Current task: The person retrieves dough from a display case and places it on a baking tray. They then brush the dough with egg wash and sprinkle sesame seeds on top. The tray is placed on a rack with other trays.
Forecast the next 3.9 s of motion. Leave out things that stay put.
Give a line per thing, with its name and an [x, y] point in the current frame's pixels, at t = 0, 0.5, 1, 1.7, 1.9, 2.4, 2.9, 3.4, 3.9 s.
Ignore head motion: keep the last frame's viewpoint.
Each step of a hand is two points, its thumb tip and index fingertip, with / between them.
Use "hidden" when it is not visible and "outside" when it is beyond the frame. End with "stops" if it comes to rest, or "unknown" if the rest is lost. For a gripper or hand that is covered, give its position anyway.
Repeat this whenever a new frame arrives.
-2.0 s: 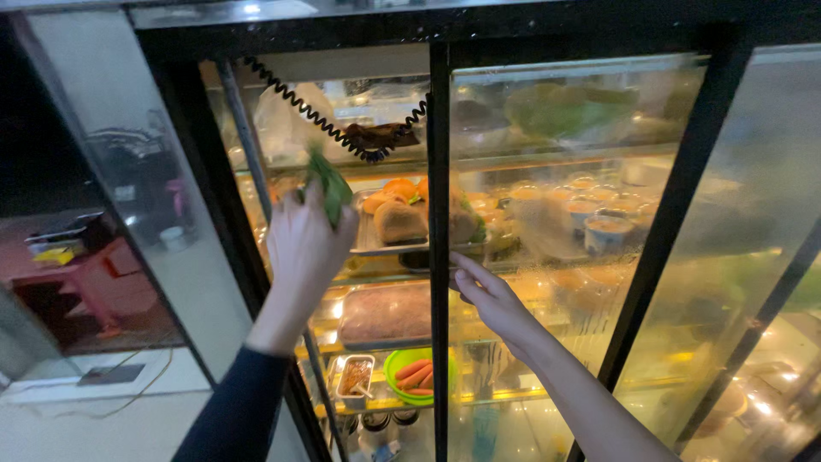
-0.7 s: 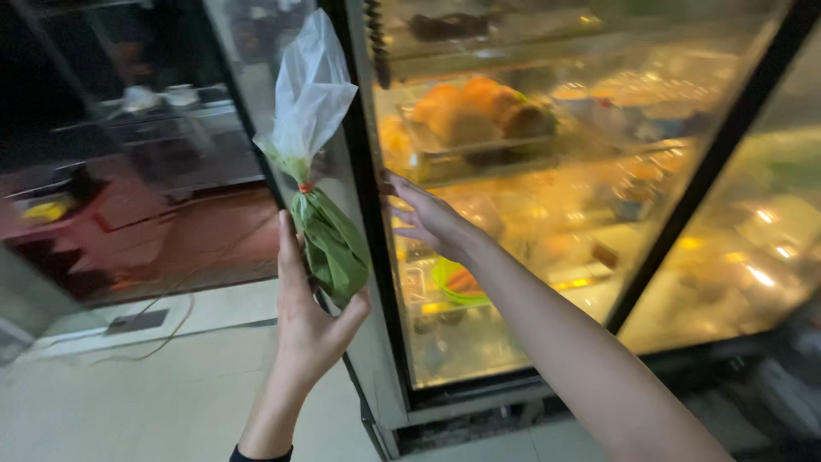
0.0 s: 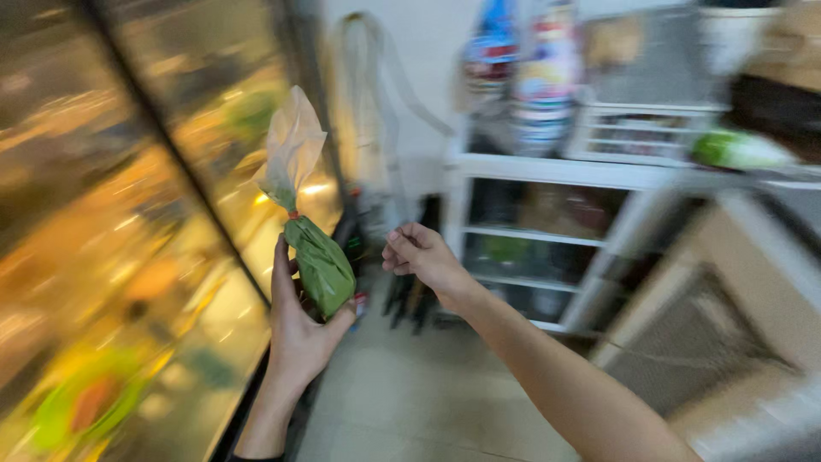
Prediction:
green piping bag: [312, 244] [628, 158] outside outside outside [730, 165] [714, 153] stops
left hand: [357, 301]/[282, 237] [662, 226]/[627, 127] outside outside outside [776, 179]/[731, 153] [757, 160]/[726, 142] outside outside
right hand: [392, 232]/[390, 244] outside/[815, 227] outside outside outside outside outside outside outside

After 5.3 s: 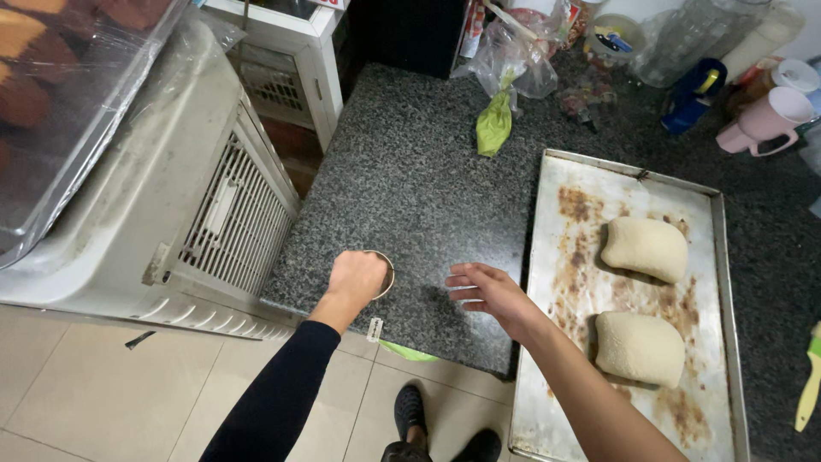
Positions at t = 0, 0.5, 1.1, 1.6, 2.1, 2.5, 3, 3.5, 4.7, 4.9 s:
left hand: [373, 273]/[371, 278] [369, 274]/[368, 278] [479, 288]/[473, 278] [801, 317]/[783, 307] [820, 272]/[802, 272] [785, 200]/[772, 197] [741, 165]/[731, 168] [725, 173]/[716, 178] [751, 173]/[745, 175] [789, 165]/[778, 168]
right hand: [468, 266]/[452, 271] [491, 267]/[472, 270] [559, 282]/[531, 281] [757, 302]/[746, 304] outside/[817, 284] [801, 239]/[787, 242] [799, 236]/[781, 240] [799, 233]/[781, 239] [818, 234]/[799, 241] outside/[805, 238]

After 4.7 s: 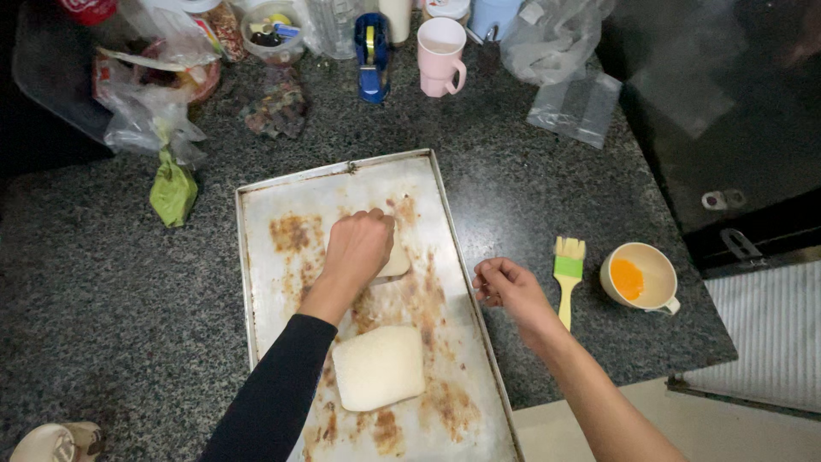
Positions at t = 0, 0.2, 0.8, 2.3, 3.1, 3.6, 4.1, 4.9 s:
left hand: [386, 233]/[383, 237] [388, 230]/[383, 234] [406, 305]/[402, 299] [333, 341]/[325, 349] [362, 351]/[357, 353] [253, 383]/[253, 389] outside [109, 444]/[128, 441]
right hand: [487, 267]/[478, 277] [488, 267]/[477, 275] [426, 309]/[424, 314] [426, 314]/[417, 322] [447, 319]/[439, 329] [417, 312]/[407, 319] [219, 359]/[220, 368] [180, 386]/[182, 389]

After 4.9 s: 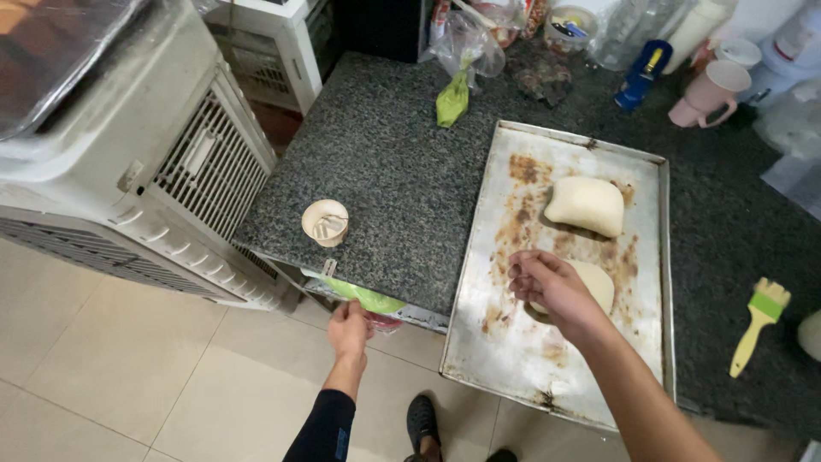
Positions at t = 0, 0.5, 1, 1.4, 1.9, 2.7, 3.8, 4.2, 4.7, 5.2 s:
baking tray with two dough loaves: [571, 263] [575, 236] [593, 249] [641, 275] outside outside outside outside outside outside
left hand: [355, 299]/[364, 304] [462, 317]/[454, 315] [503, 357]/[499, 344] [543, 375]/[542, 359] [657, 405]/[657, 396] outside outside outside outside outside
right hand: [525, 257]/[514, 262] [690, 308]/[688, 313] [716, 382]/[696, 381] [785, 410]/[769, 401] outside outside unknown

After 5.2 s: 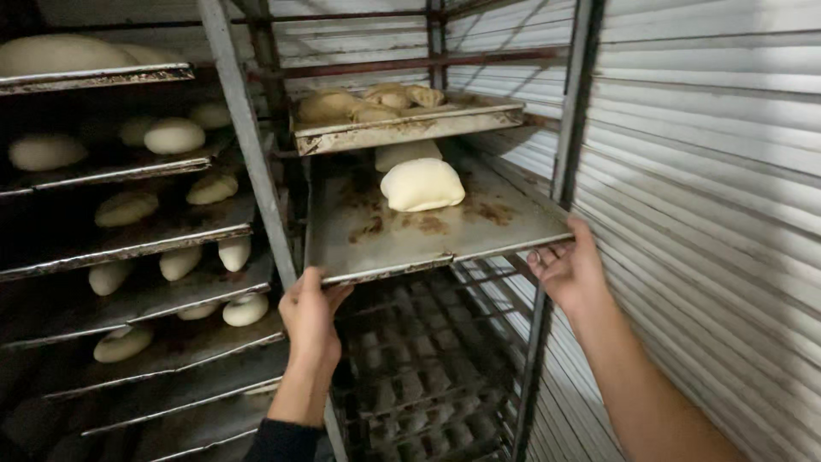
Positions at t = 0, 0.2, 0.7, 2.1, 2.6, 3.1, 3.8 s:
baking tray with two dough loaves: [423, 216] [422, 194] [413, 185] hidden hidden [382, 150] [382, 150]
baking tray with four dough rings: [135, 221] [135, 221] [135, 221] [135, 221] [135, 221] [201, 199] [196, 208]
left hand: [317, 268]/[334, 268] [322, 235]/[335, 234] [318, 211]/[327, 232] unknown
right hand: [569, 219]/[553, 223] [538, 192]/[524, 202] [519, 179]/[497, 200] outside [86, 355]/[70, 363] [278, 228]/[267, 231] [364, 242]/[353, 249]

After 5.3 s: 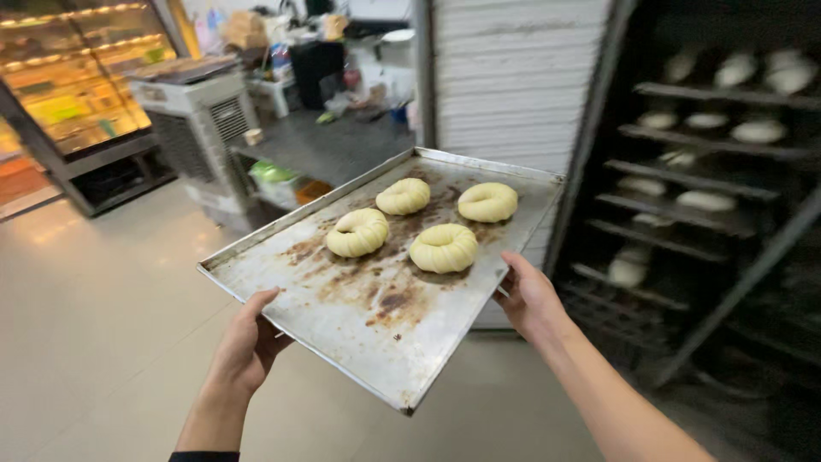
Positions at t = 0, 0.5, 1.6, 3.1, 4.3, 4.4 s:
baking tray with four dough rings: [398, 257] [316, 251] [314, 194] [348, 181] stops
yellow-green pastry brush: hidden [397, 162] [397, 162] [397, 162] [408, 153] [408, 142]
cream cup of egg wash: hidden [416, 159] [416, 159] [416, 159] [453, 198] [453, 194]
left hand: [271, 290]/[284, 288] [213, 303]/[222, 301] [250, 210]/[253, 215] [295, 166]/[299, 176] [401, 179]/[404, 182] [400, 169]/[404, 174]
right hand: [506, 253]/[497, 254] [406, 236]/[396, 247] [375, 190]/[370, 199] [383, 164]/[377, 179] [456, 225]/[452, 235] [457, 222]/[452, 230]

